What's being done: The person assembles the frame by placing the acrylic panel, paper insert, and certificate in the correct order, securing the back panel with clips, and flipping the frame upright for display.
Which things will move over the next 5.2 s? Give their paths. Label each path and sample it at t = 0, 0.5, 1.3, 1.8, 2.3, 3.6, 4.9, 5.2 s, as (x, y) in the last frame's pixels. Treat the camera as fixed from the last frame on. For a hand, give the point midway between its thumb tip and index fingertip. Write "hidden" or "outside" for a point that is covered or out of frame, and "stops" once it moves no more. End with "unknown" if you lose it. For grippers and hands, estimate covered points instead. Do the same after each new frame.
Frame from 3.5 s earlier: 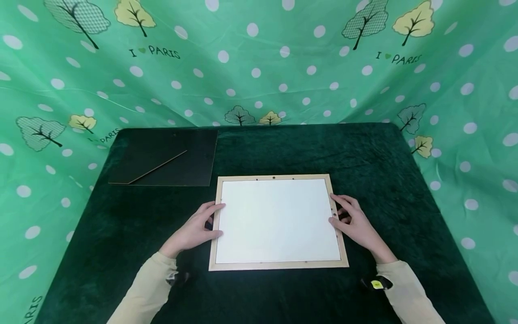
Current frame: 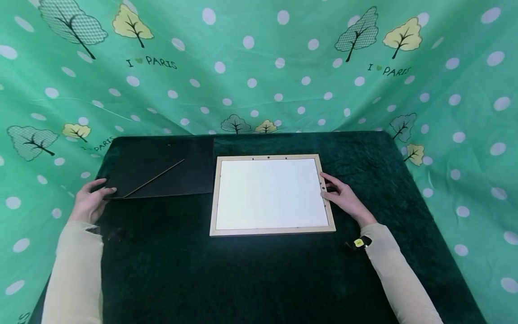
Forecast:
black back panel with stand: (161, 167) (159, 170) (149, 161) (172, 156) (228, 171) (275, 165) (283, 189) (288, 198)
left hand: (107, 182) (101, 181) (71, 169) (88, 154) (156, 145) (218, 169) (230, 182) (234, 183)
right hand: (319, 183) (319, 182) (319, 181) (322, 175) (295, 164) (306, 164) (339, 161) (338, 165)

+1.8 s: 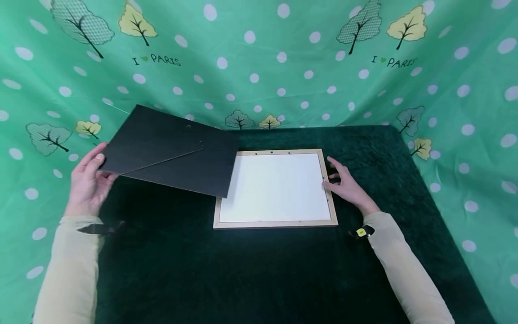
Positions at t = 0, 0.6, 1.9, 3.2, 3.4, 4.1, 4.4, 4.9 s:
black back panel with stand: (176, 151) (230, 165) (276, 159) (284, 182) (289, 191) (290, 168) (283, 172) (275, 180)
left hand: (98, 149) (161, 140) (221, 164) (232, 176) (236, 177) (230, 168) (228, 175) (223, 180)
right hand: (324, 169) (297, 159) (307, 158) (341, 155) (340, 159) (340, 164) (333, 172) (327, 185)

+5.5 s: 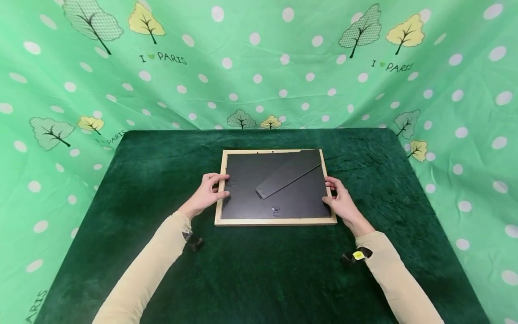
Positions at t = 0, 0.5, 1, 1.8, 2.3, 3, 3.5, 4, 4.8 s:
left hand: (224, 185) (220, 183) (220, 181) (220, 177) (220, 177) (220, 176) (216, 165) (218, 165) (218, 153)
right hand: (323, 188) (323, 187) (321, 178) (318, 176) (318, 176) (315, 178) (319, 175) (322, 177) (322, 177)

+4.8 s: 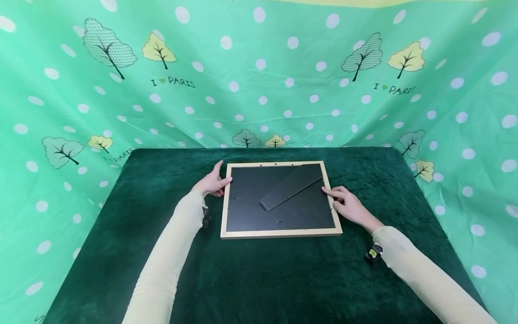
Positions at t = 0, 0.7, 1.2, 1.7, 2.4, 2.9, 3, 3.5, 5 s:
left hand: (224, 170) (225, 170) (227, 171) (227, 172) (227, 171) (225, 173) (225, 175) (221, 193) (222, 194)

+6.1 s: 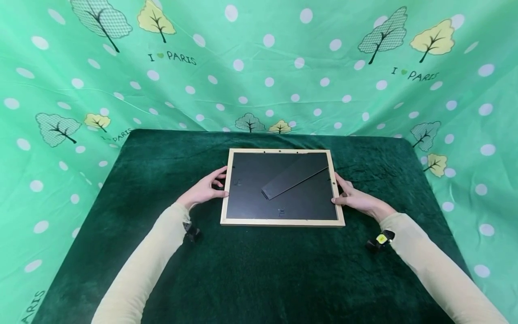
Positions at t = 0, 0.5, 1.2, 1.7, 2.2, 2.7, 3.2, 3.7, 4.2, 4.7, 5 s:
left hand: (224, 181) (224, 181) (226, 178) (226, 180) (225, 180) (225, 179) (225, 179) (243, 194) stops
right hand: (331, 185) (332, 186) (331, 186) (331, 186) (331, 186) (330, 183) (303, 206) (303, 206) (303, 199) stops

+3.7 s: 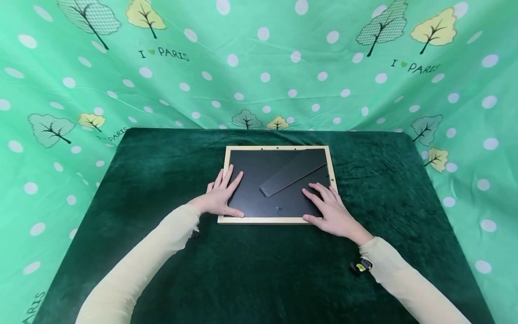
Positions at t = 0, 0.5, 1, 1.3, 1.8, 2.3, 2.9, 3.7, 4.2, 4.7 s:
right hand: (301, 204) (301, 198) (300, 195) (300, 198) (299, 196) (283, 200) (264, 199) (262, 199) stops

